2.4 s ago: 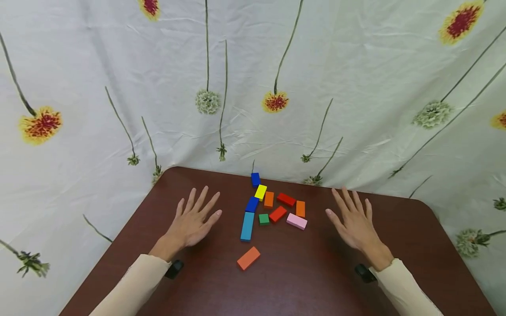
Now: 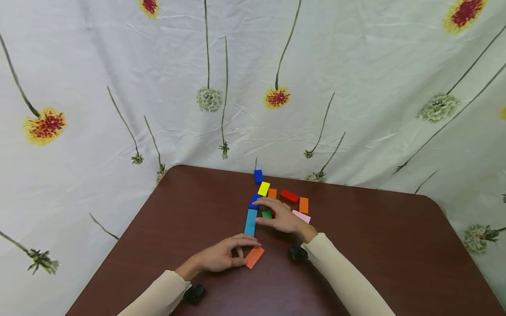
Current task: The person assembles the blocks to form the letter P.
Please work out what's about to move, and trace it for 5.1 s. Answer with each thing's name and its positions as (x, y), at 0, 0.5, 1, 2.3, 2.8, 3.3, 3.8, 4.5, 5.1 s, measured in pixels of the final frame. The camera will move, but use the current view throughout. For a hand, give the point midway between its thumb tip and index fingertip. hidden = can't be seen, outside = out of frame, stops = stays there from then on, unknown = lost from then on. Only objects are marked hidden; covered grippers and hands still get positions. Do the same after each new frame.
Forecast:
coral orange block: (254, 257) (253, 257) (253, 258) (235, 275) stops
long light blue block: (251, 222) (251, 222) (250, 223) (250, 225) (251, 224) (250, 224) (250, 227) (248, 232) (246, 238)
left hand: (245, 253) (244, 254) (245, 256) (228, 273) stops
right hand: (244, 211) (239, 219) (239, 224) (238, 225) (239, 224) (238, 223) (238, 225) (237, 231) (234, 238)

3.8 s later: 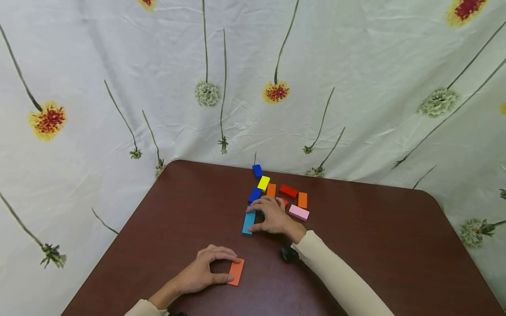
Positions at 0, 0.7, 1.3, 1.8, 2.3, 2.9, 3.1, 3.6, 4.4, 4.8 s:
long light blue block: (249, 222) (247, 227) (245, 233) (245, 237) (244, 240) stops
right hand: (237, 220) (236, 226) (233, 233) (234, 237) (233, 239) (231, 241) (231, 241) (232, 236) (237, 207) (240, 197)

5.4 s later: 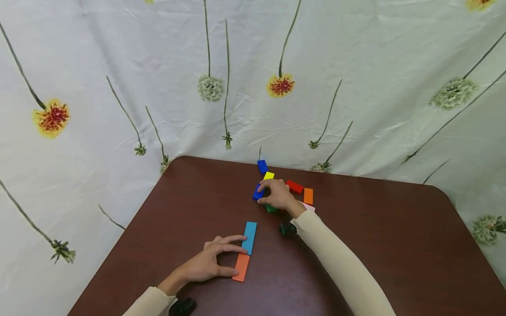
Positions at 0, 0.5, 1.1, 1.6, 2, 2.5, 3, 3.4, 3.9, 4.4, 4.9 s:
dark blue block: (259, 193) (257, 195) (257, 196) (258, 201) (258, 206) (255, 208) (254, 210) stops
right hand: (247, 197) (247, 198) (247, 198) (248, 202) (248, 207) (245, 210) stops

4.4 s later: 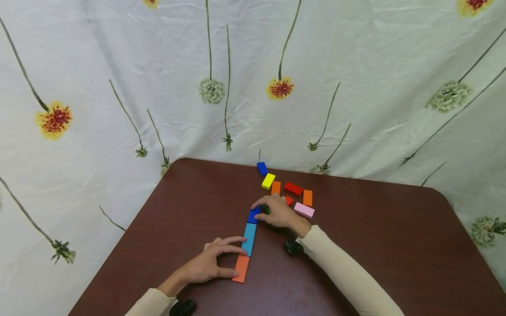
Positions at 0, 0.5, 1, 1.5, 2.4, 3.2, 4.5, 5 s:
yellow block: (269, 181) (269, 181) (269, 181) (269, 181) (269, 181) (267, 181) (264, 186) (261, 189)
right hand: (243, 213) (243, 214) (243, 214) (243, 214) (252, 197) (260, 181) (254, 191) (251, 192)

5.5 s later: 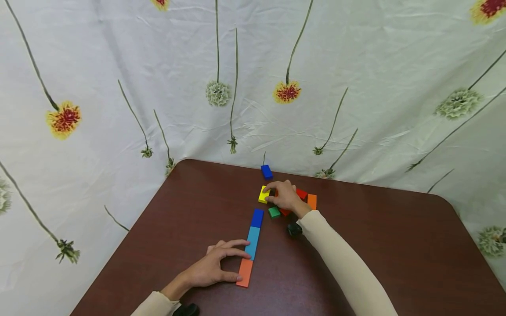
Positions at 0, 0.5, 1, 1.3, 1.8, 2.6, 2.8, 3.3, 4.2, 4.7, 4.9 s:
dark blue block: (266, 172) (266, 172) (266, 172) (266, 172) (266, 172) (266, 172) (266, 172) (266, 171) (267, 180) (265, 185) (265, 185)
right hand: (254, 195) (252, 198) (251, 201) (251, 202) (251, 203) (257, 183) (260, 177) (260, 177) (258, 186) stops

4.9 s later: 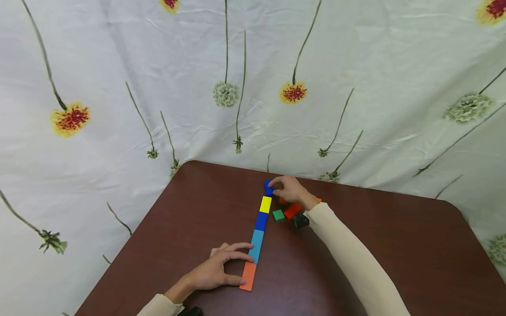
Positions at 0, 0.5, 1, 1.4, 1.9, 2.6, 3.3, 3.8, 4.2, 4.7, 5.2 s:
right hand: (261, 189) (261, 189) (260, 188) (260, 188) (260, 189) (260, 189) (258, 188) (258, 188) (258, 189) (266, 190) (276, 194)

